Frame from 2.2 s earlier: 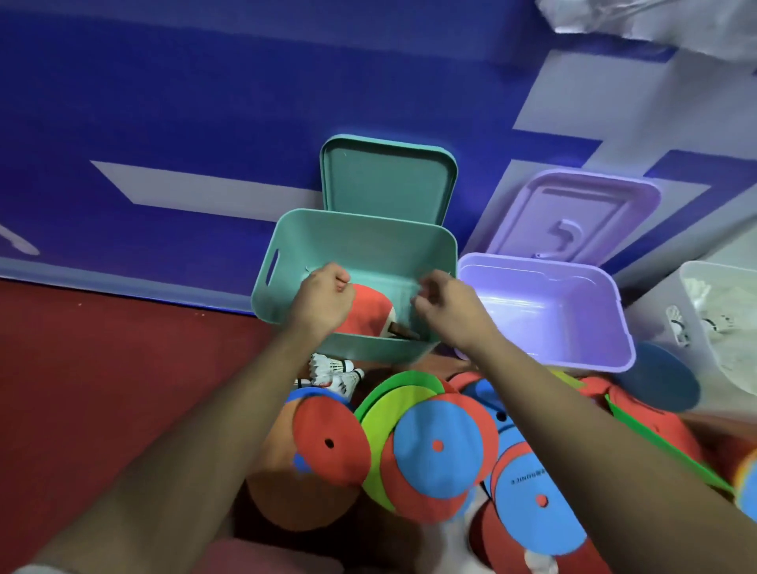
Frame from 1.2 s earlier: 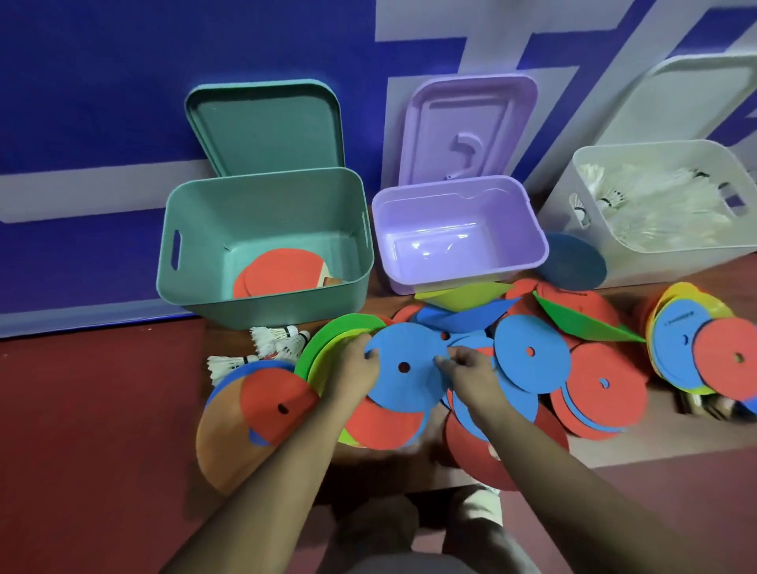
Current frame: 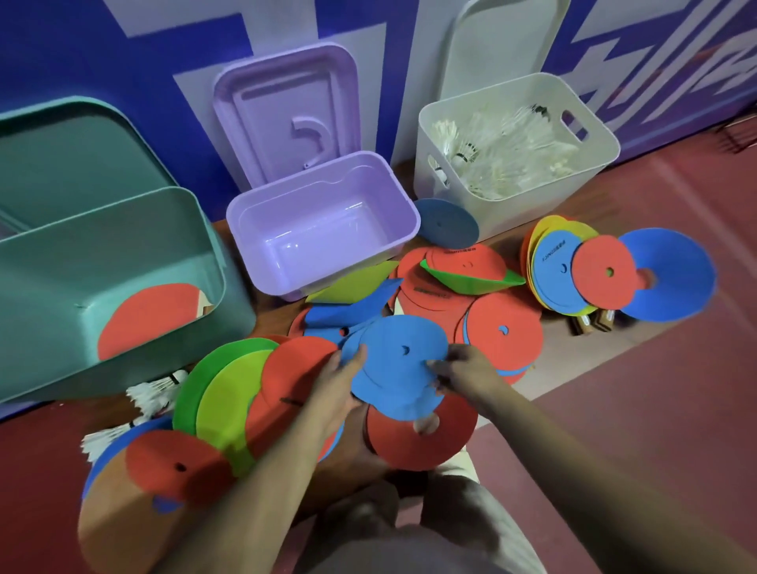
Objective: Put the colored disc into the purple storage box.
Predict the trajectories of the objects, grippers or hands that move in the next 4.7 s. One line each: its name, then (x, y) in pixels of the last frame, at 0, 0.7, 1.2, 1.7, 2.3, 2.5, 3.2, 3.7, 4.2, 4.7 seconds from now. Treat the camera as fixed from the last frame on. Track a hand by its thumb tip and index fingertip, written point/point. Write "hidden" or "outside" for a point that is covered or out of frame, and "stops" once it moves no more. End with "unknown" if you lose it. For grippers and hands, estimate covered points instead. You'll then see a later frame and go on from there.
blue flat disc: (376, 361) (394, 362) hidden hidden hidden hidden hidden hidden hidden hidden
blue flat disc: (406, 350) (420, 353) (432, 365) (382, 378) (370, 373) (373, 370) (369, 370) (381, 338) (378, 315) (329, 228)
bunch of red flat discs: (290, 396) (290, 396) (290, 396) (301, 396) (306, 396) (312, 396) (291, 381) (304, 345) (325, 276) (275, 207)
left hand: (368, 348)/(378, 343) (387, 370)/(370, 376) (413, 385)/(390, 364) (311, 403)/(251, 424) (309, 397)/(252, 406) (316, 397)/(256, 406) (303, 399)/(282, 373) (300, 366)/(301, 339) (325, 285)/(299, 278) (299, 214)/(281, 208)
right hand: (429, 363)/(431, 366) (444, 345)/(445, 347) (442, 357)/(433, 327) (395, 369)/(386, 348) (387, 366)/(380, 347) (389, 364)/(380, 344) (391, 362)/(375, 341) (403, 333)/(390, 312) (400, 291)/(382, 278) (349, 219)/(342, 213)

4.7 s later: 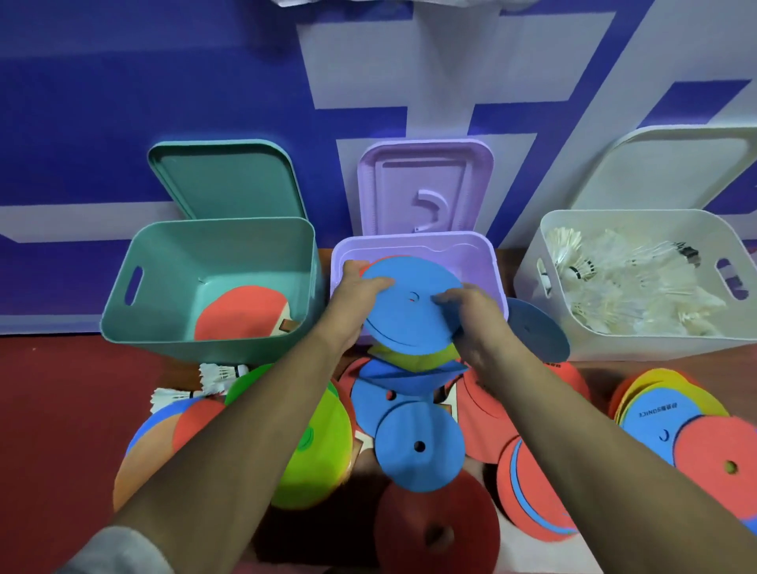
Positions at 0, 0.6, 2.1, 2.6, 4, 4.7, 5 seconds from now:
blue flat disc: (412, 301) (385, 295) (382, 302) stops
blue saucer cone: (412, 378) (412, 378) (457, 429) (462, 422) (355, 468) (338, 454) (290, 452)
green saucer cone: (547, 406) (547, 406) (547, 406) (544, 393) (371, 455) (349, 470) (332, 504)
lime saucer cone: (414, 356) (414, 356) (414, 356) (414, 356) (420, 360) (354, 437) (345, 447)
left hand: (390, 279)/(377, 268) (366, 286)/(357, 263) (449, 425)/(453, 416) (456, 410)/(455, 411) (329, 452)/(342, 440) (299, 423)/(319, 427) (279, 447)/(312, 437)
right hand: (433, 300)/(429, 291) (408, 297)/(417, 292) (592, 465)/(609, 437) (568, 425)/(583, 442) (440, 392)/(439, 380) (390, 497)/(379, 490) (389, 491)/(419, 462)

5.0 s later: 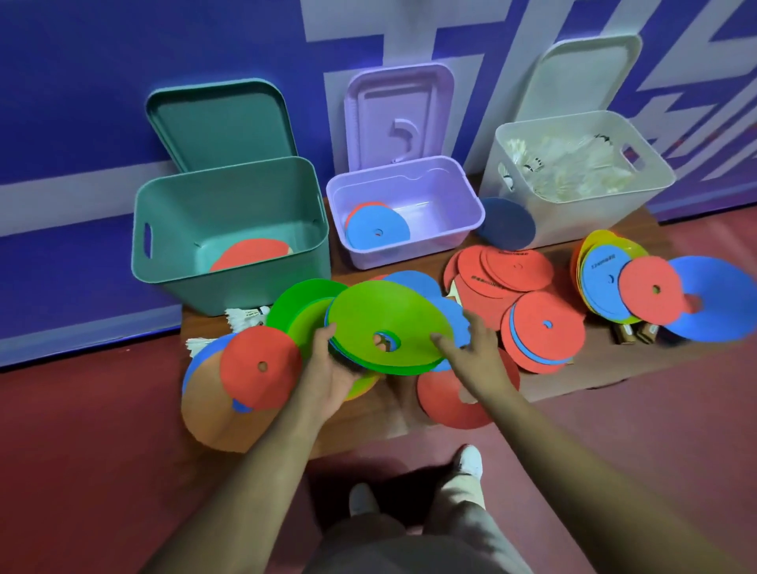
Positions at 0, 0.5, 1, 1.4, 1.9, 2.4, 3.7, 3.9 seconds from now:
blue saucer cone: (337, 350) (363, 351) (369, 350) (387, 337) (395, 318) hidden hidden hidden
green saucer cone: (390, 367) (393, 381) (401, 384) (417, 374) (424, 369) hidden hidden hidden
lime saucer cone: (388, 325) (420, 333) (427, 334) (448, 323) (458, 316) (440, 321) (452, 180) (450, 199)
lime and green cone pair: (307, 320) (307, 320) (341, 351) (357, 343) (373, 318) (412, 269) (450, 223) hidden
left hand: (339, 326)/(362, 318) (292, 318)/(273, 289) (310, 319)/(308, 300) (340, 313)/(345, 298) (346, 297)/(355, 278) (389, 271)/(400, 281) (419, 208)/(413, 199) (417, 226)/(410, 220)
right hand: (438, 333)/(450, 317) (448, 346)/(446, 333) (459, 347)/(455, 335) (478, 336)/(476, 324) (486, 337)/(487, 323) (477, 336)/(484, 312) (486, 179)/(486, 158) (480, 194)/(480, 182)

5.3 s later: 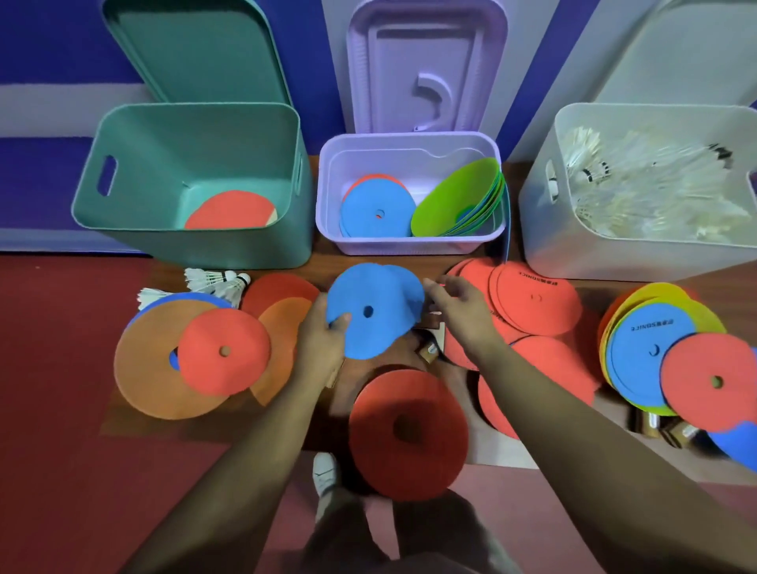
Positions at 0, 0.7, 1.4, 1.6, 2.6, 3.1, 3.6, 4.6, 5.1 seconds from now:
bunch of blue flat discs: (370, 311) (397, 294) (387, 335) (359, 333) (314, 337) (286, 340) (304, 321) (376, 207) (373, 208)
red flat disc: (224, 352) (224, 352) (224, 352) (224, 352) (250, 368) (221, 353) (270, 307) (348, 234) (332, 202)
left hand: (346, 316)/(344, 299) (361, 296)/(358, 287) (355, 321)/(352, 321) (267, 331)/(268, 328) (239, 362)/(211, 336) (218, 333)/(226, 316) (259, 321)/(253, 293) (339, 191)/(342, 172) (235, 295)/(242, 285)
right hand: (421, 279)/(428, 286) (438, 288)/(431, 271) (406, 340)/(411, 315) (375, 339)/(380, 315) (315, 347)/(321, 322) (287, 342)/(291, 323) (312, 335)/(326, 311) (401, 199)/(405, 199) (322, 324)/(349, 300)

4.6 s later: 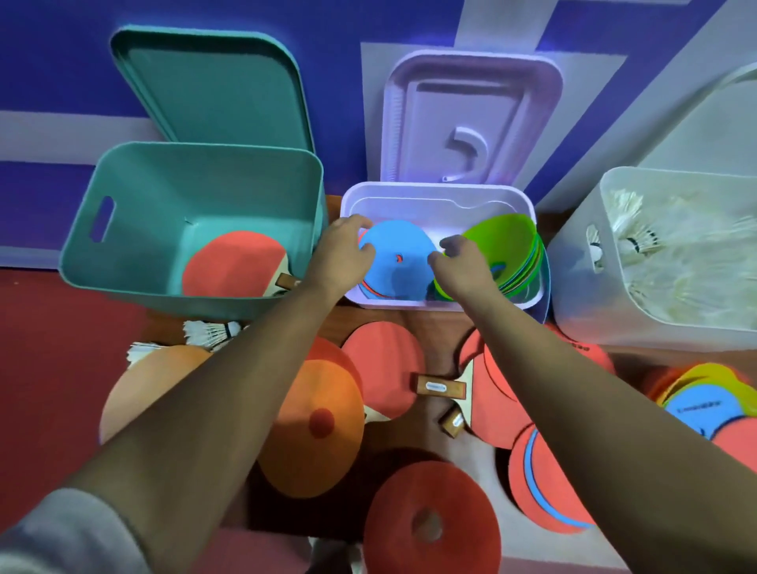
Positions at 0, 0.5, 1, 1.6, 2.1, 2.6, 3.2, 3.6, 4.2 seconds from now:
red flat disc: (369, 290) (359, 251) stops
orange and blue cone pair: (151, 391) (151, 391) (180, 410) (147, 440) (292, 465) (307, 484) (325, 507) outside outside
orange saucer cone: (313, 426) (313, 426) (315, 416) (211, 400) (301, 389) (322, 401) (347, 421) (432, 510) (439, 497)
red saucer cone: (334, 357) (334, 357) (334, 357) (334, 357) (323, 349) (312, 341) hidden hidden hidden
left hand: (364, 247)/(367, 225) (247, 374)/(256, 364) (108, 440)/(85, 439) (83, 466)/(82, 457) (146, 395)/(187, 397) (258, 402)/(254, 374) (288, 444)/(290, 413) (379, 531)/(385, 512) (396, 502)/(405, 456)
right hand: (431, 259)/(434, 256) (343, 403)/(372, 371) (355, 430)/(351, 415) (242, 435)/(243, 430) (323, 427)/(328, 408) (352, 409)/(372, 378) (382, 413)/(389, 406) (480, 555)/outside outside/(509, 540)

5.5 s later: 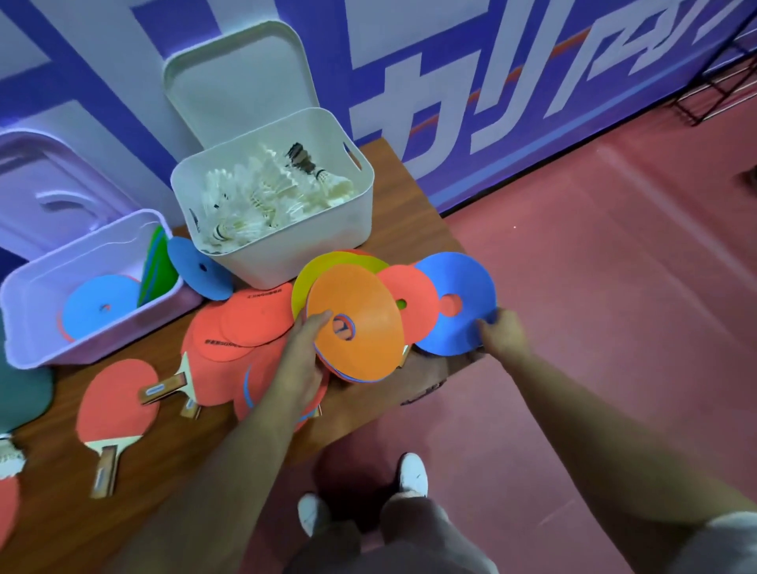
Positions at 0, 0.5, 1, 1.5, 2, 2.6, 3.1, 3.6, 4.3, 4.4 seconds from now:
orange saucer cone: (352, 324) (360, 320) (336, 391) (349, 341) (369, 344) (297, 374) (235, 435) hidden hidden hidden
blue saucer cone: (452, 304) (499, 246) (345, 338) (383, 296) (401, 303) (309, 314) (185, 384) outside (77, 260) (86, 263)
yellow saucer cone: (319, 270) (319, 270) (319, 270) (319, 270) (315, 284) (234, 339) (137, 391) hidden hidden hidden
left hand: (335, 315)/(334, 301) (344, 301)/(342, 288) (309, 340)/(325, 325) (295, 315)/(286, 317) (309, 301)/(311, 310) (205, 340)/(206, 348) (112, 395)/(147, 375) outside (113, 275)/(121, 274) (130, 285)/(140, 272)
right hand: (478, 322)/(480, 329) (535, 279)/(528, 274) (388, 344)/(412, 327) (413, 317)/(417, 295) (431, 321)/(429, 301) (346, 331)/(341, 306) (247, 364)/(247, 336) (111, 332)/(104, 311) (122, 257)/(125, 227) (135, 263)/(136, 239)

